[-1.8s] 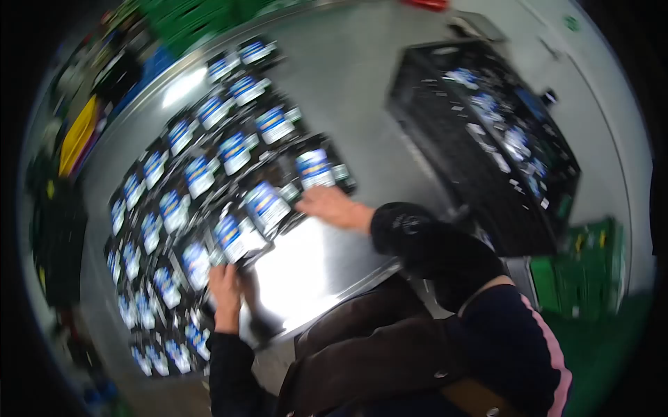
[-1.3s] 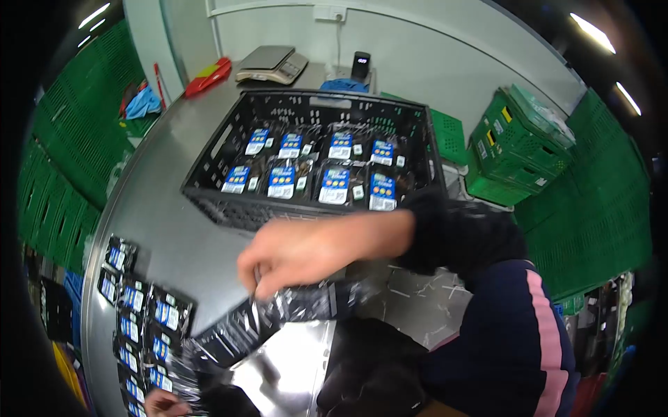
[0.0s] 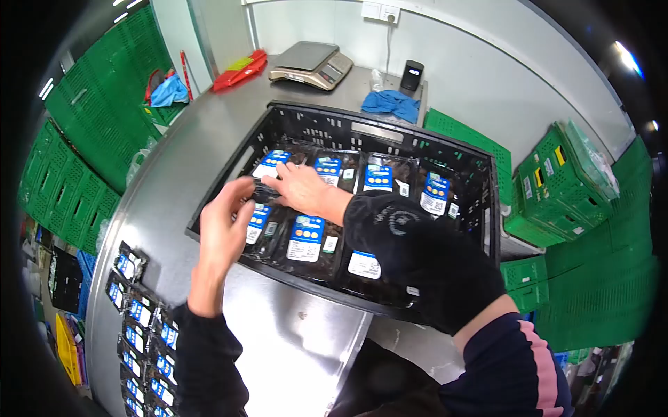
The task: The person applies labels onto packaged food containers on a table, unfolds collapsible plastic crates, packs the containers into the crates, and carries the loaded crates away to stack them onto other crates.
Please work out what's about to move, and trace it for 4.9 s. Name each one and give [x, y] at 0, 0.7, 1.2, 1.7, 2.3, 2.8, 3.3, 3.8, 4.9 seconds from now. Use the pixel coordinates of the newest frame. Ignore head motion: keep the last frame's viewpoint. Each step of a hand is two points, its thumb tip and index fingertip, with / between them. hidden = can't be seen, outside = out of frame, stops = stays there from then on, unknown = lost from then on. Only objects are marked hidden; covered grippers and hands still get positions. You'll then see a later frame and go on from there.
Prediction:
black plastic crate holding food trays: [350, 206] [310, 236] [318, 219] [340, 205] [328, 212] [338, 214] [339, 209] [317, 219] [302, 274]
left hand: [249, 209]/[248, 186] [192, 414]/[185, 408] [184, 376]/[180, 368] [196, 201]/[193, 193] [208, 208]/[203, 205] [264, 129]/[260, 119] [261, 128]/[258, 119] [161, 288]/[154, 279] outside
right hand: [283, 200]/[273, 183] [211, 197]/[206, 186] [227, 186]/[220, 168] [274, 99]/[283, 97] [265, 116]/[277, 116] [270, 121]/[277, 116] [266, 118]/[275, 115] [264, 108]/[272, 101] [215, 391]/[201, 383]

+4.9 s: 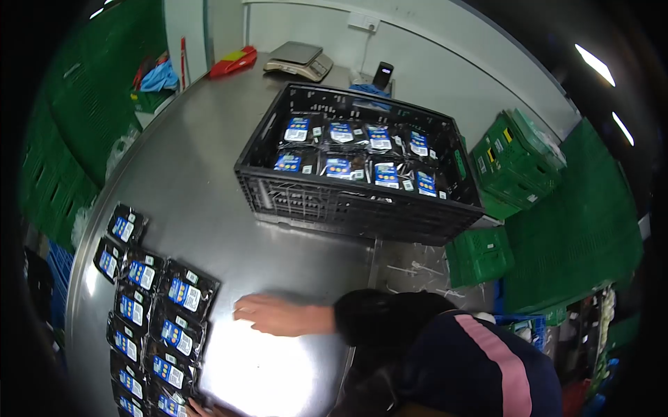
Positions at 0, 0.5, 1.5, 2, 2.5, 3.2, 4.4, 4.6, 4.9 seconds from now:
black plastic crate holding food trays: [357, 165] [399, 150] hidden hidden [506, 341] outside outside stops
left hand: [207, 406]/[189, 401] [306, 209]/[305, 183] unknown
right hand: [256, 325]/[241, 316] [459, 201]/[461, 188] unknown

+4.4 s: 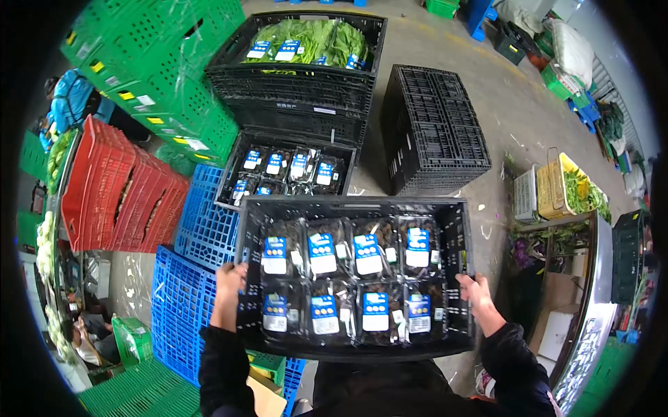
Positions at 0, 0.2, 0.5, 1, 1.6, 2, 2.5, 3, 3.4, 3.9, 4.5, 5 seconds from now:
black plastic crate holding food trays: [353, 277] [313, 236] [275, 186] [265, 184] [268, 186] [273, 186] [279, 178] [275, 178] stops
folded black collapsible crate: [440, 117] [440, 117] [440, 117] [440, 117] [440, 117] [440, 117] [443, 123] [441, 121] [446, 118] [462, 128] [514, 236] [514, 364]
left hand: [243, 264]/[242, 269] [213, 201]/[212, 207] [197, 144]/[199, 148] [208, 189]/[194, 188] [226, 203]/[229, 208] [264, 200]/[245, 191] [334, 200]/[326, 195] [332, 201]/[323, 200] [333, 202]/[326, 205] [341, 200]/[329, 192] [506, 258]/[501, 256] [501, 386]/[500, 387]
right hand: [458, 277]/[462, 277] [407, 235]/[410, 236] [354, 175]/[357, 179] [338, 164]/[341, 174] [338, 174]/[342, 182] [383, 174]/[380, 178] [434, 155]/[431, 157] [437, 154]/[436, 160] [445, 147]/[440, 151] [490, 172]/[483, 169] [549, 293]/[540, 288] [545, 392]/[545, 385]

